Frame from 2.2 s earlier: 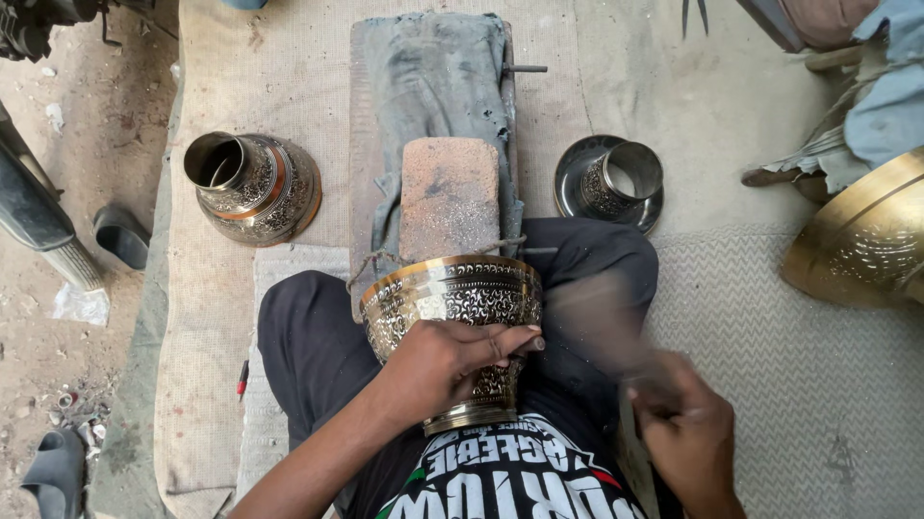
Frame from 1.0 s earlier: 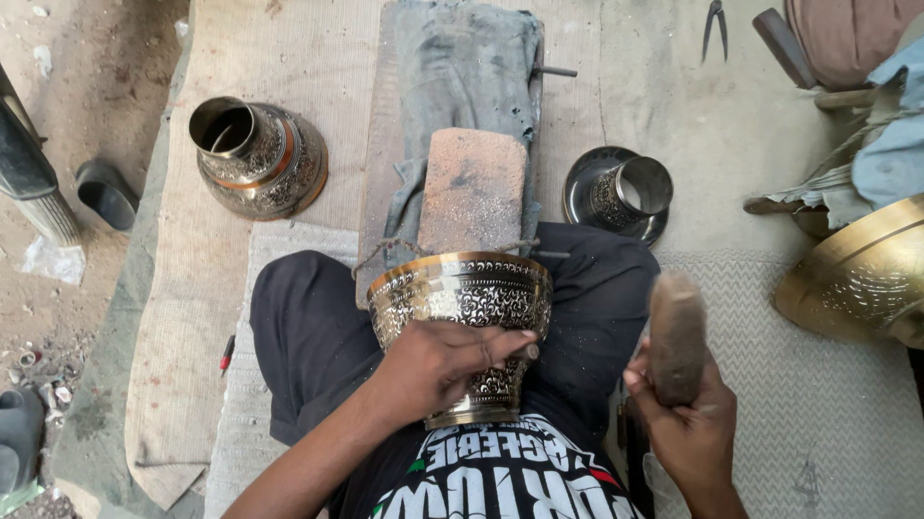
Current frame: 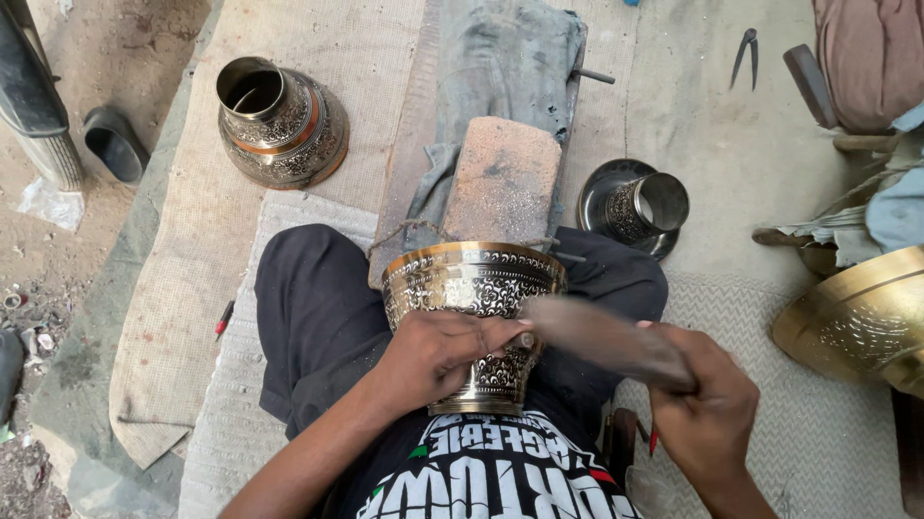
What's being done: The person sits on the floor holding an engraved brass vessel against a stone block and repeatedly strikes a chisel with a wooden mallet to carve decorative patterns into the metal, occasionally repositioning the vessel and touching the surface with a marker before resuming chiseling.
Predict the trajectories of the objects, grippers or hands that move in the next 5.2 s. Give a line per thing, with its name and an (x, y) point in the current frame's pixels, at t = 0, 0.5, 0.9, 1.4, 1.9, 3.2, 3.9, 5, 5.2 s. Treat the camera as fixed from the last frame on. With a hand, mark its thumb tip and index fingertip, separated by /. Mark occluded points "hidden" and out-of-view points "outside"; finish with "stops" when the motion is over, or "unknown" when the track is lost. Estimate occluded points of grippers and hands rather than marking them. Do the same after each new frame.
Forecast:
flat wooden mallet stick: (624, 349) (668, 315) (624, 306) (579, 314) (564, 320) (557, 306) (514, 305) (492, 312) (499, 309)
small metal chisel with red band: (524, 340) (509, 346) (492, 342) (476, 344) hidden hidden hidden hidden hidden
left hand: (468, 353)/(515, 337) (462, 356)/(502, 338) (452, 350)/(491, 330) (444, 348)/(476, 331) (437, 348)/(461, 333) (424, 352)/(435, 347) (418, 349)/(428, 348) (414, 358)/(422, 355) (413, 355)/(420, 352)
right hand: (646, 359)/(643, 330) (633, 348)/(631, 315) (644, 345)/(621, 302) (619, 323)/(610, 283) (613, 320)/(583, 286) (581, 296)/(552, 269) (574, 295)/(544, 262) (566, 291)/(517, 262) (557, 293)/(517, 264)

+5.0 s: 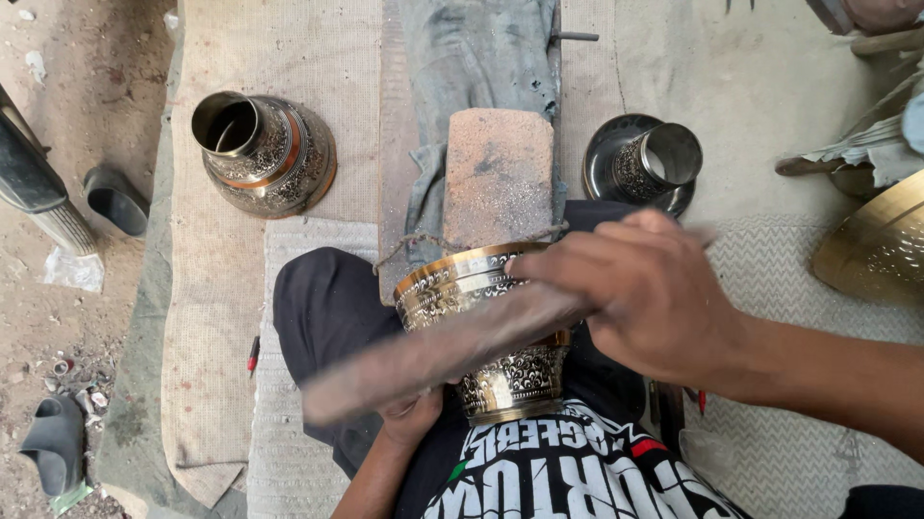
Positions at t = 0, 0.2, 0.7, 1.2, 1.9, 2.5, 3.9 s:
large engraved brass vessel with copper band: (488, 319) (488, 319) (488, 319) (488, 319) (503, 305) stops
flat wooden mallet stick: (505, 324) (512, 321) (481, 329) (580, 242) (590, 255) (599, 254) (640, 326)
small metal chisel with red band: hidden hidden hidden (368, 337) (347, 267) (365, 269) (588, 326)
left hand: (439, 370)/(447, 366) (438, 367)/(444, 364) (439, 367)/(443, 364) (392, 335)/(370, 316) (353, 252)/(321, 230) (377, 266)/(344, 244) (524, 333)/(610, 309)
right hand: (580, 291)/(523, 270) (570, 295)/(523, 273) (571, 291)/(520, 279) (623, 284)/(615, 249) (579, 258)/(558, 282) (582, 247)/(568, 271) (636, 369)/(660, 338)

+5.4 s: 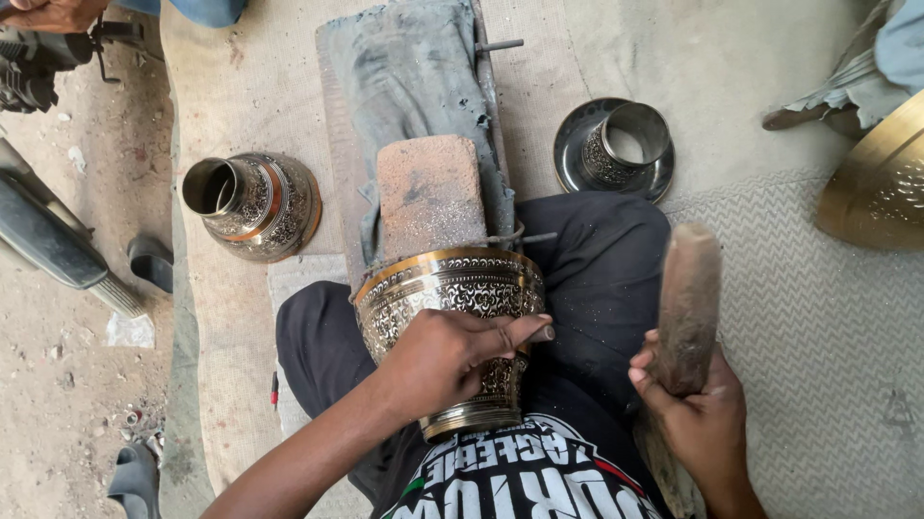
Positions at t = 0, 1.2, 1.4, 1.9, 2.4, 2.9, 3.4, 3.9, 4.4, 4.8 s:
flat wooden mallet stick: (687, 317) (661, 308) (649, 309) (632, 306) (611, 304) (669, 270) (576, 309) (593, 278) (625, 232) (574, 272)
small metal chisel with red band: (539, 334) (531, 330) (531, 339) (524, 331) (519, 322) (524, 322) (518, 322) (511, 322) (497, 325) (487, 332)
left hand: (478, 354)/(534, 329) (475, 360)/(528, 318) (475, 363)/(527, 323) (474, 360)/(517, 319) (472, 359)/(504, 340) (471, 356)/(499, 348) (466, 361)/(491, 347) (474, 349)/(495, 331) (457, 350)/(481, 325) (450, 351)/(476, 329)
right hand: (642, 371)/(663, 334) (645, 346)/(654, 313) (643, 345)/(654, 311) (657, 337)/(651, 300) (643, 328)/(638, 284) (629, 305)/(626, 269) (630, 299)/(606, 266) (623, 286)/(608, 246) (600, 281)/(586, 242) (588, 285)/(572, 264)

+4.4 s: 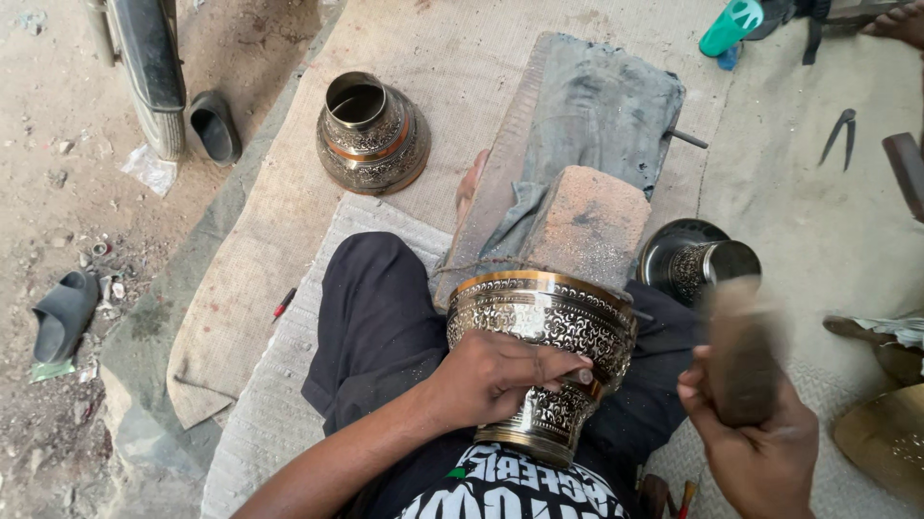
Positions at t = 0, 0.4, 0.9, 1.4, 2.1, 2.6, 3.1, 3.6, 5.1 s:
flat wooden mallet stick: (742, 360) (678, 369) (676, 337) (631, 363) (616, 351) (557, 325) (555, 339) (620, 348) (577, 356)
small metal chisel with red band: (582, 376) (565, 376) (531, 367) (506, 371) (474, 375) (463, 374) (455, 370) hidden hidden
left hand: (525, 376)/(573, 369) (515, 373)/(560, 368) (499, 371)/(533, 369) (488, 367)/(515, 363) (468, 374)/(495, 357) (469, 373)/(490, 374) (466, 373)/(479, 364) (463, 379)/(477, 370) (455, 391)/(457, 381)
right hand: (688, 389)/(699, 349) (683, 387)/(683, 362) (696, 380)/(673, 330) (664, 376)/(646, 324) (656, 365)/(624, 323) (643, 360)/(615, 320) (632, 346)/(607, 319) (626, 338)/(596, 308) (603, 349)/(581, 320)

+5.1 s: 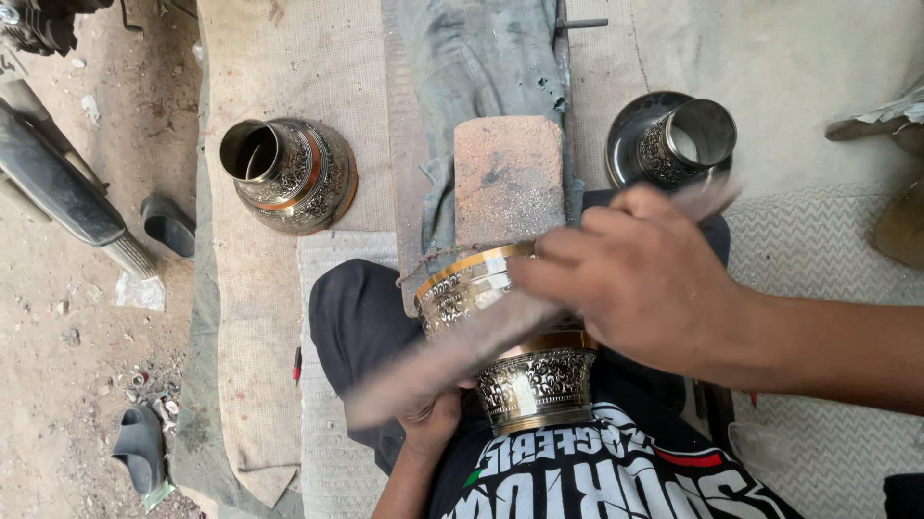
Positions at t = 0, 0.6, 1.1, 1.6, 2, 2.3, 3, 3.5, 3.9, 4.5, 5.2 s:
flat wooden mallet stick: (534, 307) (464, 326) (527, 330) (699, 282) (629, 303) (638, 301) (751, 309) (668, 316) (671, 312) (812, 253) (677, 298)
small metal chisel with red band: hidden (439, 392) (466, 354) (500, 306) (600, 303) (592, 309) (594, 307) (597, 308) (599, 309) (603, 310) hidden
left hand: (462, 377)/(457, 368) (459, 376)/(460, 367) (453, 379)/(449, 365) (502, 326)/(502, 282) (556, 332)/(612, 292) (549, 333)/(566, 321) (531, 330)/(587, 305) (538, 326)/(605, 296) (546, 329)/(605, 296) (541, 332)/(589, 309) (547, 328)/(599, 289)
right hand: (558, 288)/(523, 271) (556, 309)/(504, 276) (564, 303)/(537, 289) (644, 323)/(668, 298) (633, 360)/(654, 324) (634, 366)/(651, 322) (684, 360)/(712, 320) (707, 346)/(717, 308) (704, 332)/(711, 303) (702, 325)/(719, 295) (713, 310)/(721, 274)

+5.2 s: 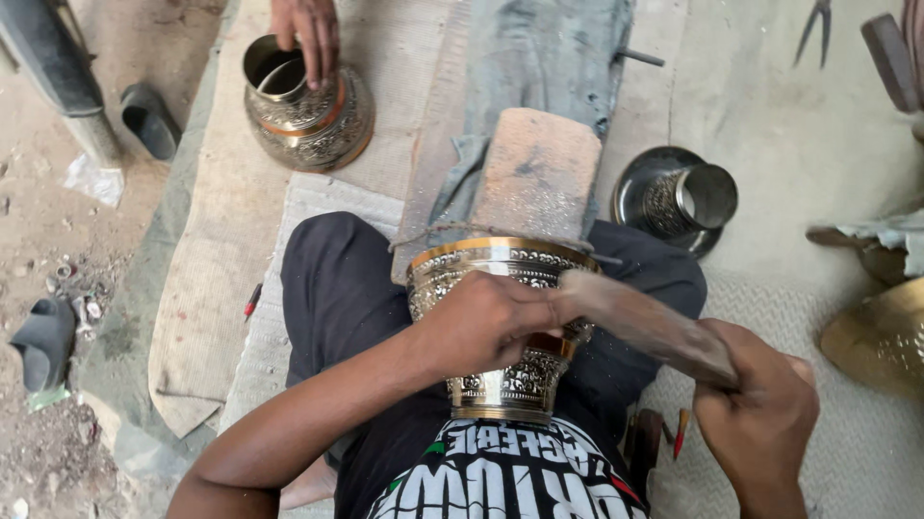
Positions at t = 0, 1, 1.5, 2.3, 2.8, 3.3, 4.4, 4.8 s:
flat wooden mallet stick: (661, 334) (769, 294) (743, 287) (681, 282) (747, 256) (674, 270) (692, 222) (648, 250)
small metal chisel with red band: hidden (588, 317) (592, 313) (566, 295) (560, 299) (547, 301) (523, 301) (507, 305)
left hand: (539, 327)/(606, 302) (523, 330)/(594, 303) (523, 326)/(575, 310) (517, 309)/(557, 295) (501, 314)/(556, 287) (488, 315)/(537, 297) (495, 311)/(522, 293) (478, 314)/(510, 292)
right hand: (690, 354)/(708, 323) (683, 325)/(702, 293) (695, 332)/(692, 297) (681, 313)/(688, 270) (677, 306)/(689, 260) (677, 311)/(665, 270) (683, 287)/(663, 240) (654, 281)/(642, 242)

